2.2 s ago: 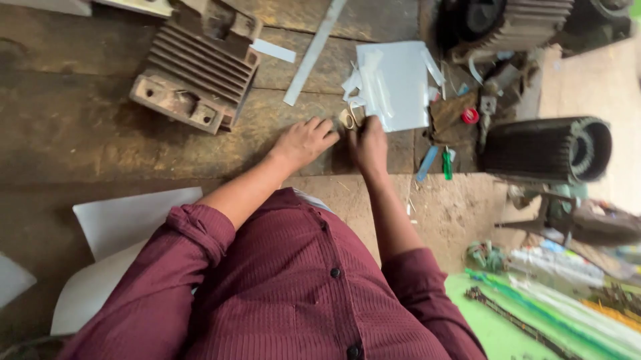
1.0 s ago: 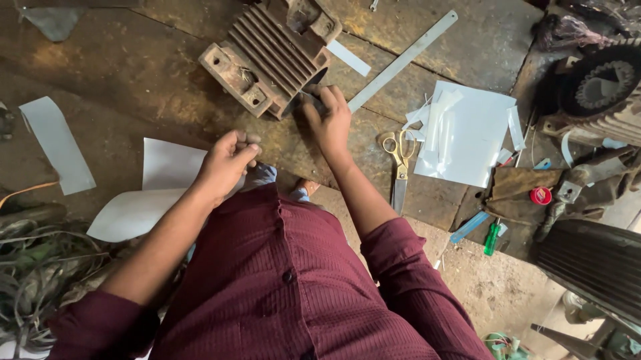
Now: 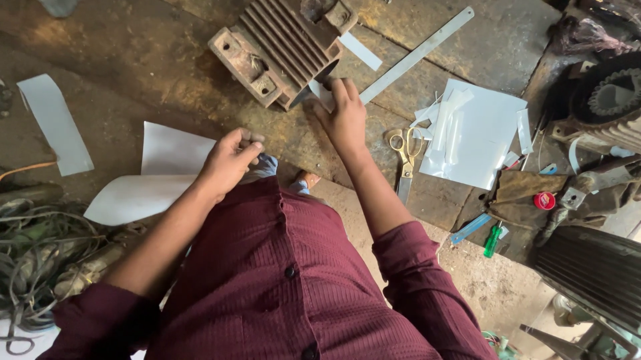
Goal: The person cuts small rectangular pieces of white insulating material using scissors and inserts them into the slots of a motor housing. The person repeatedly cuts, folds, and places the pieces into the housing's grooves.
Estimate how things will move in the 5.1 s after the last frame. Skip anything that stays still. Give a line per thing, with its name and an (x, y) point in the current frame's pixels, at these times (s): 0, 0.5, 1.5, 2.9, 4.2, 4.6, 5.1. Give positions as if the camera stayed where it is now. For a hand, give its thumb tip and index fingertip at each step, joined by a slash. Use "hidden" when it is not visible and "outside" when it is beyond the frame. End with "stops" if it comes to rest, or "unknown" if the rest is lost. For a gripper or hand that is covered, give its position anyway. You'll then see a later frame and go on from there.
small white insulating strip: hidden hidden hidden hidden (358, 195) (331, 183) (305, 180)
left hand: (260, 146)/(262, 143) (257, 147)/(259, 143) (230, 82)/(226, 73) outside (343, 195)/(343, 182) (330, 183)/(327, 175) (303, 177)/(303, 171)
right hand: (314, 102)/(324, 83) (317, 101)/(324, 98) (302, 86)/(308, 81) (342, 93)/(351, 79) (378, 194)/(385, 187) (341, 193)/(344, 188) (311, 184)/(318, 189)

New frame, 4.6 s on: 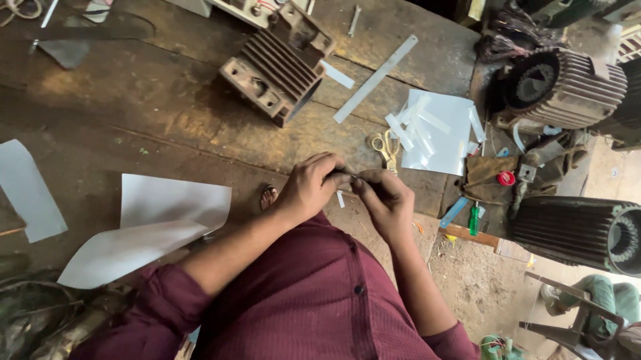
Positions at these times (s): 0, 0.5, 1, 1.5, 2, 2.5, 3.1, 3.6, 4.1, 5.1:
gold-handled scissors: (389, 156) (389, 156) (389, 156) (389, 156) (389, 156) (389, 156) (389, 156) (389, 156) (379, 152) (370, 149)
small white insulating strip: (348, 176) (327, 175) (313, 182) (332, 172) (319, 160) (324, 165) (325, 180) (352, 170) (329, 141) (330, 143)
left hand: (346, 176)/(344, 169) (325, 172)/(324, 167) (323, 162)/(321, 154) (328, 165)/(325, 157) (323, 167)/(316, 151) (319, 166)/(320, 159) (333, 169)/(333, 160) (357, 159)/(358, 154) (345, 165)/(350, 156) (346, 168)/(351, 163)
right hand: (358, 183)/(359, 178) (333, 176)/(340, 181) (334, 173)/(337, 169) (335, 174)/(337, 168) (338, 170)/(340, 161) (327, 173)/(331, 168) (342, 175)/(345, 171) (364, 169)/(367, 165) (371, 148)/(380, 137) (357, 146)/(361, 139)

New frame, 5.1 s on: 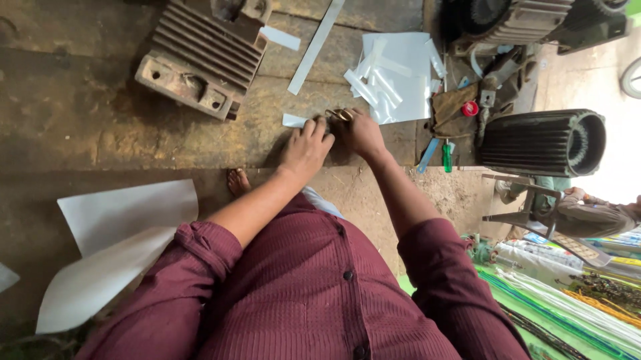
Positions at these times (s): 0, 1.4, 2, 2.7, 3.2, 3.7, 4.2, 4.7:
gold-handled scissors: (343, 116) (349, 123) (336, 113) (353, 103) (365, 109) stops
small white insulating strip: (297, 121) (294, 103) (300, 106) (288, 107) (296, 123) (263, 88) hidden hidden
left hand: (322, 144)/(327, 137) (322, 129)/(321, 126) (313, 136)/(320, 115) (327, 122)/(332, 117) (286, 121)/(284, 117) (221, 152)/(217, 147) (206, 145)/(205, 142) (213, 142)/(211, 141)
right hand: (330, 118)/(331, 109) (338, 118)/(348, 113) (323, 110)/(328, 103) (351, 107)/(364, 93) (301, 133)/(302, 113) (254, 89)/(256, 79) (251, 91)/(252, 81) (247, 85)/(250, 72)

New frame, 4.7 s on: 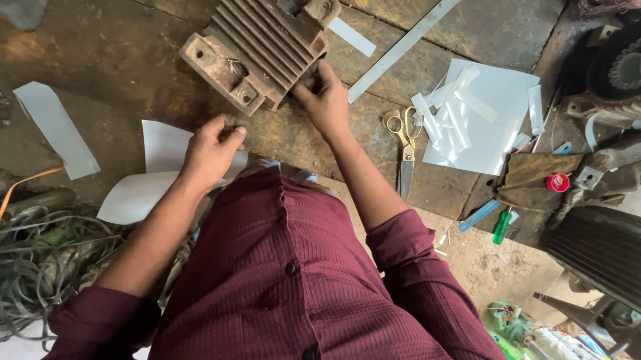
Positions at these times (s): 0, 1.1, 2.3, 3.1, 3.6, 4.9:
small white insulating strip: hidden hidden hidden (343, 181) (358, 195) (309, 177)
left hand: (243, 132)/(243, 129) (194, 4)/(229, 23) (167, 60)/(173, 49) (340, 185)/(339, 168) (350, 193)/(351, 187) (300, 183)/(298, 155)
right hand: (294, 85)/(303, 73) (294, 95)/(303, 88) (409, 106)/(431, 97) (356, 184)/(361, 177) (361, 210)/(367, 204) (338, 188)/(343, 174)

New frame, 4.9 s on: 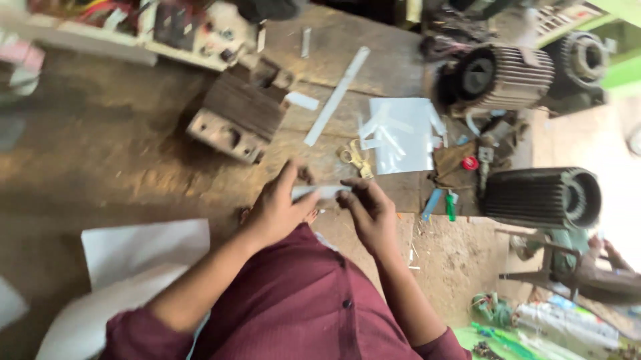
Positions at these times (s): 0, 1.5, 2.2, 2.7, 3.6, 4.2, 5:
gold-handled scissors: (359, 161) (359, 161) (351, 179) (351, 182) (386, 192) (355, 174) (345, 189)
small white insulating strip: (320, 191) (352, 189) (324, 166) (324, 166) (356, 179) (316, 167) (320, 170)
left hand: (317, 196)/(309, 176) (351, 184)/(351, 179) (334, 188)/(338, 174) (334, 191)/(338, 178) (356, 182)/(346, 174) (339, 189)/(340, 183) (330, 195)/(335, 181)
right hand: (343, 194)/(343, 183) (356, 195)/(360, 192) (348, 173)/(350, 163) (348, 175)/(348, 168) (362, 184)/(363, 181) (349, 172)/(356, 170) (343, 180)/(345, 175)

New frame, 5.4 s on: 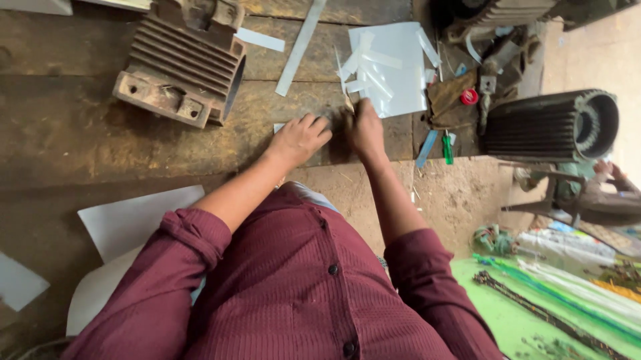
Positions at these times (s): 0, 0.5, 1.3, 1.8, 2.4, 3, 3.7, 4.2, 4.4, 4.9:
small white insulating strip: (279, 128) (293, 128) (255, 85) (251, 83) (246, 80) hidden hidden hidden hidden hidden
left hand: (317, 137)/(325, 132) (281, 124)/(278, 118) (226, 159)/(225, 153) (223, 160)/(221, 156) (208, 163)/(207, 157) (152, 118)/(135, 101) (143, 96)/(133, 64) (159, 108)/(154, 70) (156, 103)/(153, 64) (121, 84)/(127, 70)
right hand: (342, 107)/(353, 100) (292, 138)/(293, 116) (242, 82)/(242, 72) (241, 82)/(245, 69) (250, 91)/(251, 83) (234, 85)/(234, 74) (201, 96)/(196, 68) (242, 98)/(241, 83) (223, 98)/(213, 79) (247, 95)/(249, 80)

